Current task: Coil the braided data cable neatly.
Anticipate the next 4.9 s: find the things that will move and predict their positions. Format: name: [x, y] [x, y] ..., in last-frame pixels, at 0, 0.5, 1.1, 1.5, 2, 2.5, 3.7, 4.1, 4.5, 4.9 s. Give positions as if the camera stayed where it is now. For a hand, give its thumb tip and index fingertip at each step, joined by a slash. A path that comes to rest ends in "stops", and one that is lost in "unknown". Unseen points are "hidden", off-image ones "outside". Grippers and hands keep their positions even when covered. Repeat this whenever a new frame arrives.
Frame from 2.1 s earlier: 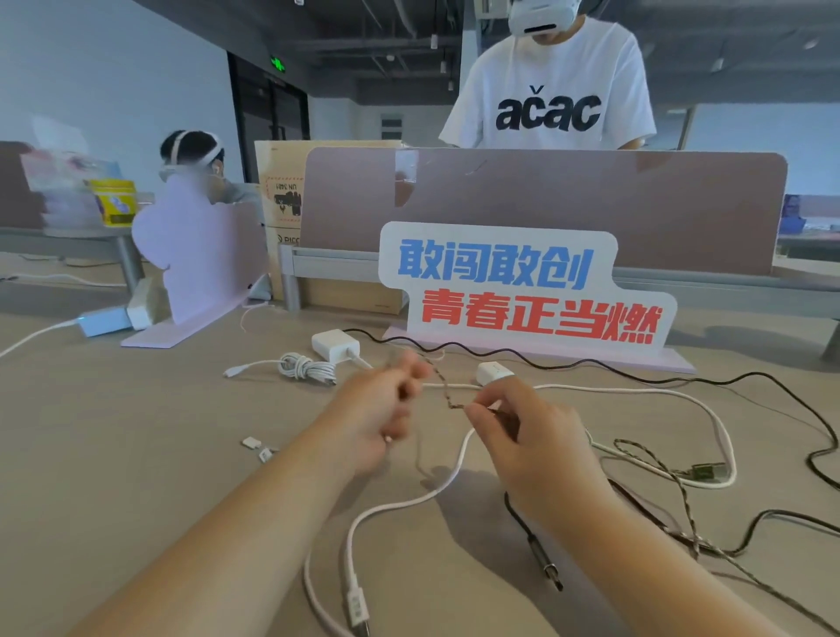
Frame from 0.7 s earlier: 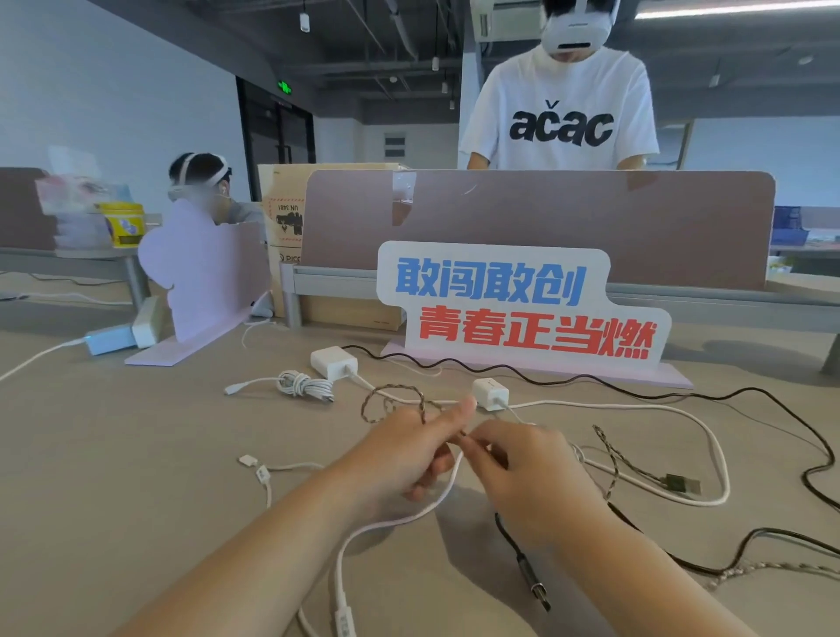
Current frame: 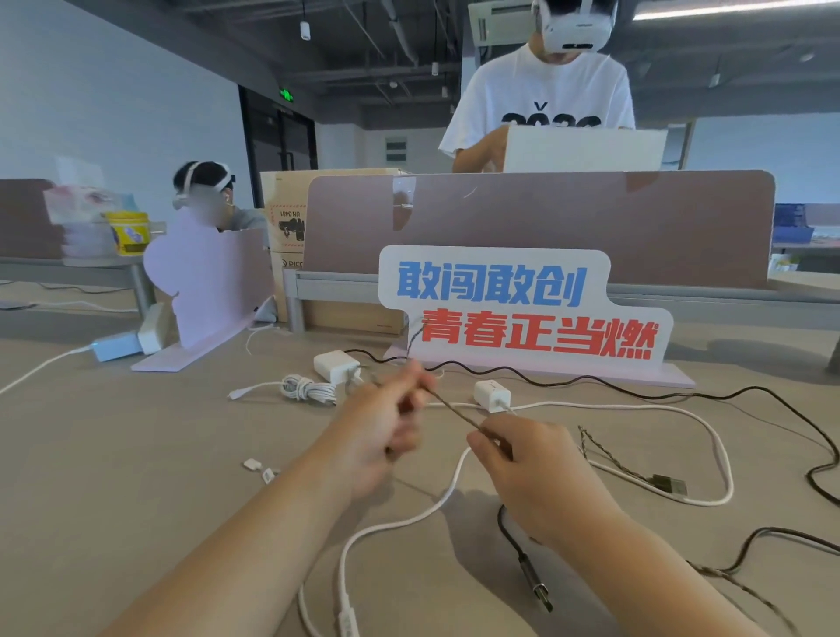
brown braided data cable: [446, 406] [431, 397] [393, 381] [362, 367] [364, 367] [414, 412] [419, 388] [432, 427] [408, 436] [385, 429]
left hand: [416, 359]/[431, 382] [425, 360]/[446, 392] [434, 371]/[455, 403] [309, 341]/[338, 344] [323, 342]/[338, 345] [389, 378]/[379, 405] [414, 376]/[429, 385] [421, 355]/[462, 389] [413, 353]/[429, 384] [351, 353]/[356, 362]
right hand: [470, 428]/[482, 461] [473, 430]/[488, 460] [473, 432]/[485, 458] [492, 421]/[493, 450] [491, 429]/[507, 464] [541, 373]/[516, 392] [500, 376]/[491, 430] [502, 393]/[496, 413] [450, 432]/[451, 452] [469, 428]/[493, 450]

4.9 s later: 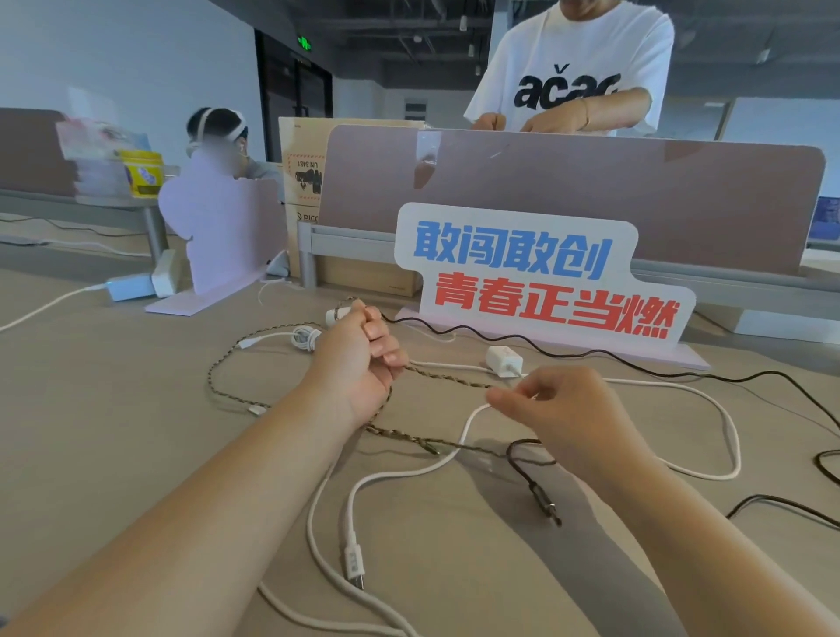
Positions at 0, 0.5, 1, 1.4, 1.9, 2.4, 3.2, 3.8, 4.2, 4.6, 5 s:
brown braided data cable: [400, 381] [454, 415] [478, 395] [421, 385] [370, 338] [434, 410] [458, 419] [431, 394] [369, 352] [439, 410] [468, 409]
left hand: [368, 305]/[375, 312] [499, 361]/[486, 403] [508, 393]/[498, 443] [426, 300]/[456, 355] [338, 270]/[390, 272] [460, 351]/[455, 390] [491, 341]/[513, 419] [458, 323]/[479, 376] [328, 291]/[361, 306] [451, 343]/[452, 394] [512, 386]/[497, 442]
right hand: [485, 385]/[507, 409] [500, 364]/[535, 369] [513, 356]/[516, 368] [499, 356]/[496, 374] [521, 348]/[506, 366] [483, 377]/[493, 379] [496, 374]/[500, 379] [502, 362]/[505, 392] [509, 363]/[530, 398] [495, 360]/[512, 365] [496, 366]/[509, 388]

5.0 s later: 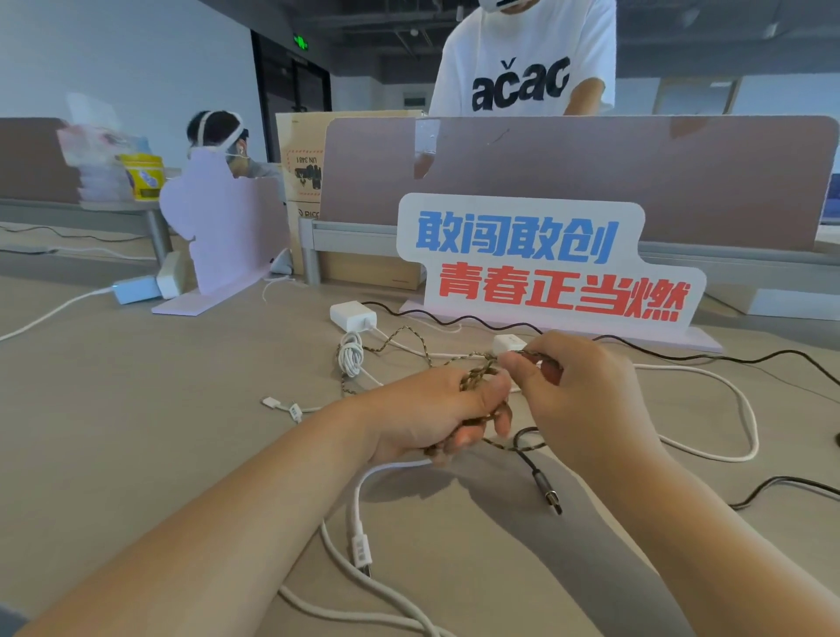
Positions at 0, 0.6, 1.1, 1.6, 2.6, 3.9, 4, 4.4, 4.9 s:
brown braided data cable: [475, 394] [401, 336] [434, 381] [455, 418] [427, 382] [401, 344] [414, 356] [463, 403] [446, 367]
left hand: [519, 369]/[506, 426] [369, 272]/[414, 284] [426, 314]/[436, 360] [512, 348]/[503, 407] [432, 317]/[446, 358] [378, 278]/[408, 308] [404, 289]/[425, 328] [488, 316]/[509, 404] [469, 306]/[471, 357]
right hand: [502, 350]/[516, 372] [495, 354]/[502, 382] [486, 374]/[504, 379] [503, 365]/[508, 379] [488, 370]/[504, 373] [494, 350]/[509, 355] [487, 363]/[499, 357] [490, 359]/[498, 359] [503, 345]/[500, 344]

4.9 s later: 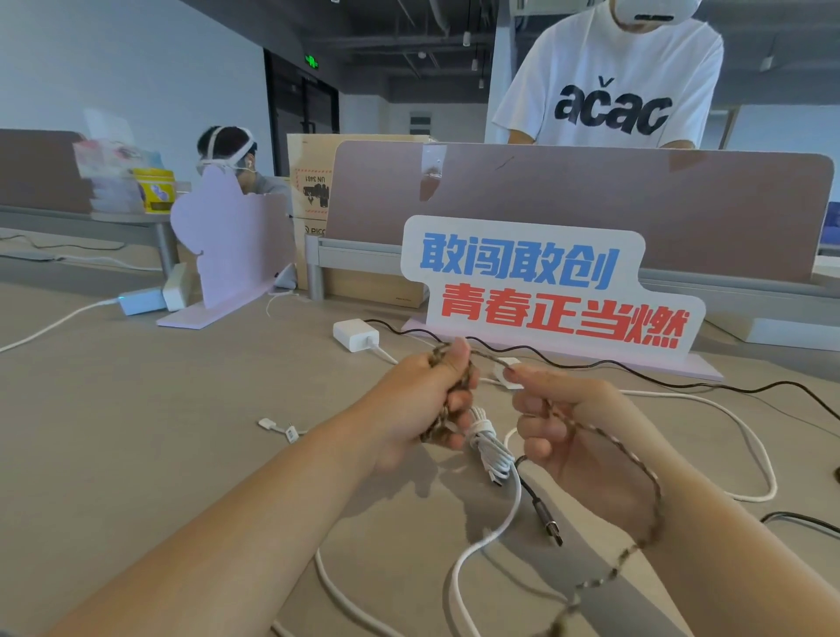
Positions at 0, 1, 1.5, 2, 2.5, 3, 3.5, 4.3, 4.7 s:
brown braided data cable: [449, 394] [452, 372] [453, 373] [474, 387] [490, 406] [466, 385] [443, 383] [468, 413] [494, 414]
left hand: [472, 333]/[473, 384] [466, 324]/[472, 396] [469, 344]/[516, 328] [471, 303]/[533, 330] [470, 382]/[542, 332] [454, 346]/[466, 376] [435, 358]/[454, 373] [483, 338]/[479, 399] [472, 381]/[507, 359]
right hand: [505, 375]/[502, 373] [498, 394]/[490, 412] [483, 423]/[488, 449] [510, 388]/[507, 391] [496, 409]/[517, 438] [478, 387]/[476, 448] [456, 432]/[474, 470] [494, 375]/[497, 391] [509, 379]/[502, 399]

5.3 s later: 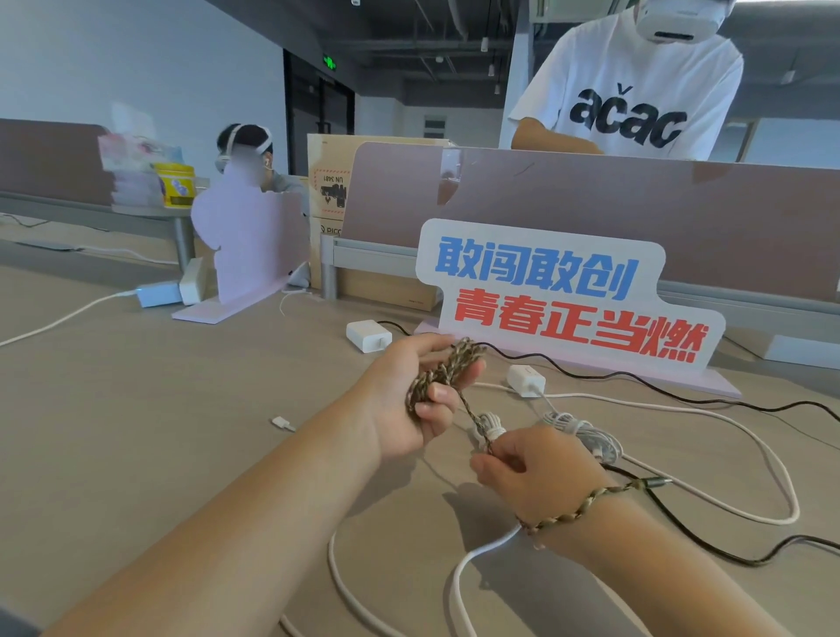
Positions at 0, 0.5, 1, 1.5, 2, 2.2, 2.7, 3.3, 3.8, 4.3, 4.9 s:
brown braided data cable: [442, 374] [428, 366] [522, 446] [515, 421] [506, 415] [495, 407] [464, 366] [419, 366] [506, 449] [492, 389] [463, 381]
left hand: [460, 350]/[474, 361] [426, 330]/[432, 343] [547, 407]/[532, 443] [530, 394]/[549, 379] [499, 391]/[538, 380] [469, 391]/[511, 379] [474, 352]/[520, 323] [427, 353]/[444, 360] [526, 385]/[531, 442] [473, 366]/[511, 345] [482, 350]/[484, 377]
right hand: [464, 445]/[484, 473] [478, 437]/[463, 442] [547, 377]/[536, 374] [543, 378]/[533, 404] [534, 395]/[526, 425] [522, 408]/[516, 438] [508, 414]/[502, 444] [482, 414]/[485, 444] [532, 391]/[527, 402] [517, 407]/[518, 435] [485, 427]/[493, 454]

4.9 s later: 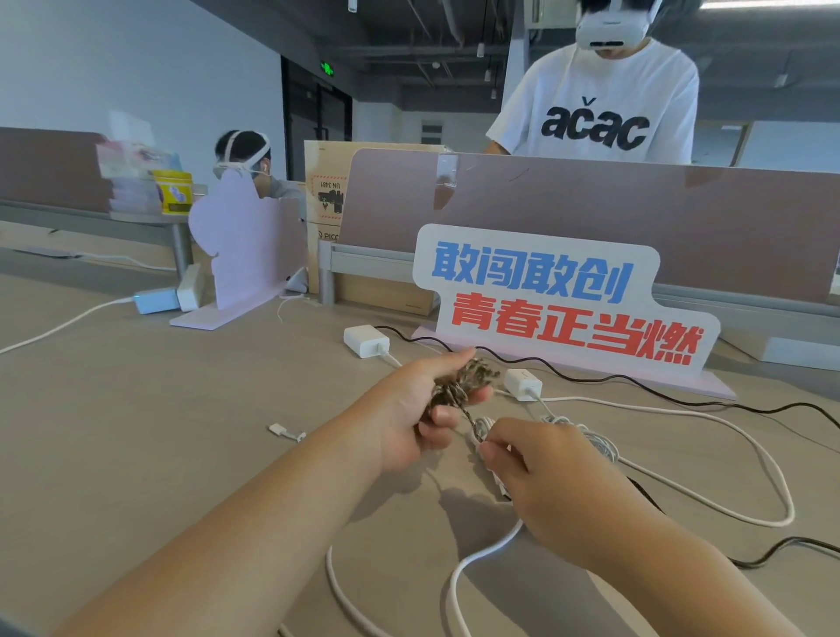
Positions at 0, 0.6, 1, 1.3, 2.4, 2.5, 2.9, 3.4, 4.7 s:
brown braided data cable: [458, 386] [475, 412] [503, 433] [496, 409] [469, 386] [467, 385] [476, 386] [494, 397] [500, 411]
left hand: [477, 355]/[479, 382] [472, 369]/[481, 407] [529, 387]/[547, 416] [503, 381]/[533, 395] [468, 355]/[466, 398] [467, 350]/[476, 387] [475, 349]/[497, 380] [508, 357]/[519, 397] [507, 382]/[528, 391]
right hand: [480, 431]/[489, 458] [485, 426]/[489, 450] [525, 390]/[515, 404] [527, 391]/[519, 392] [484, 410]/[493, 435] [491, 402]/[491, 421] [515, 385]/[496, 378] [509, 385]/[515, 399] [514, 403]/[500, 384]

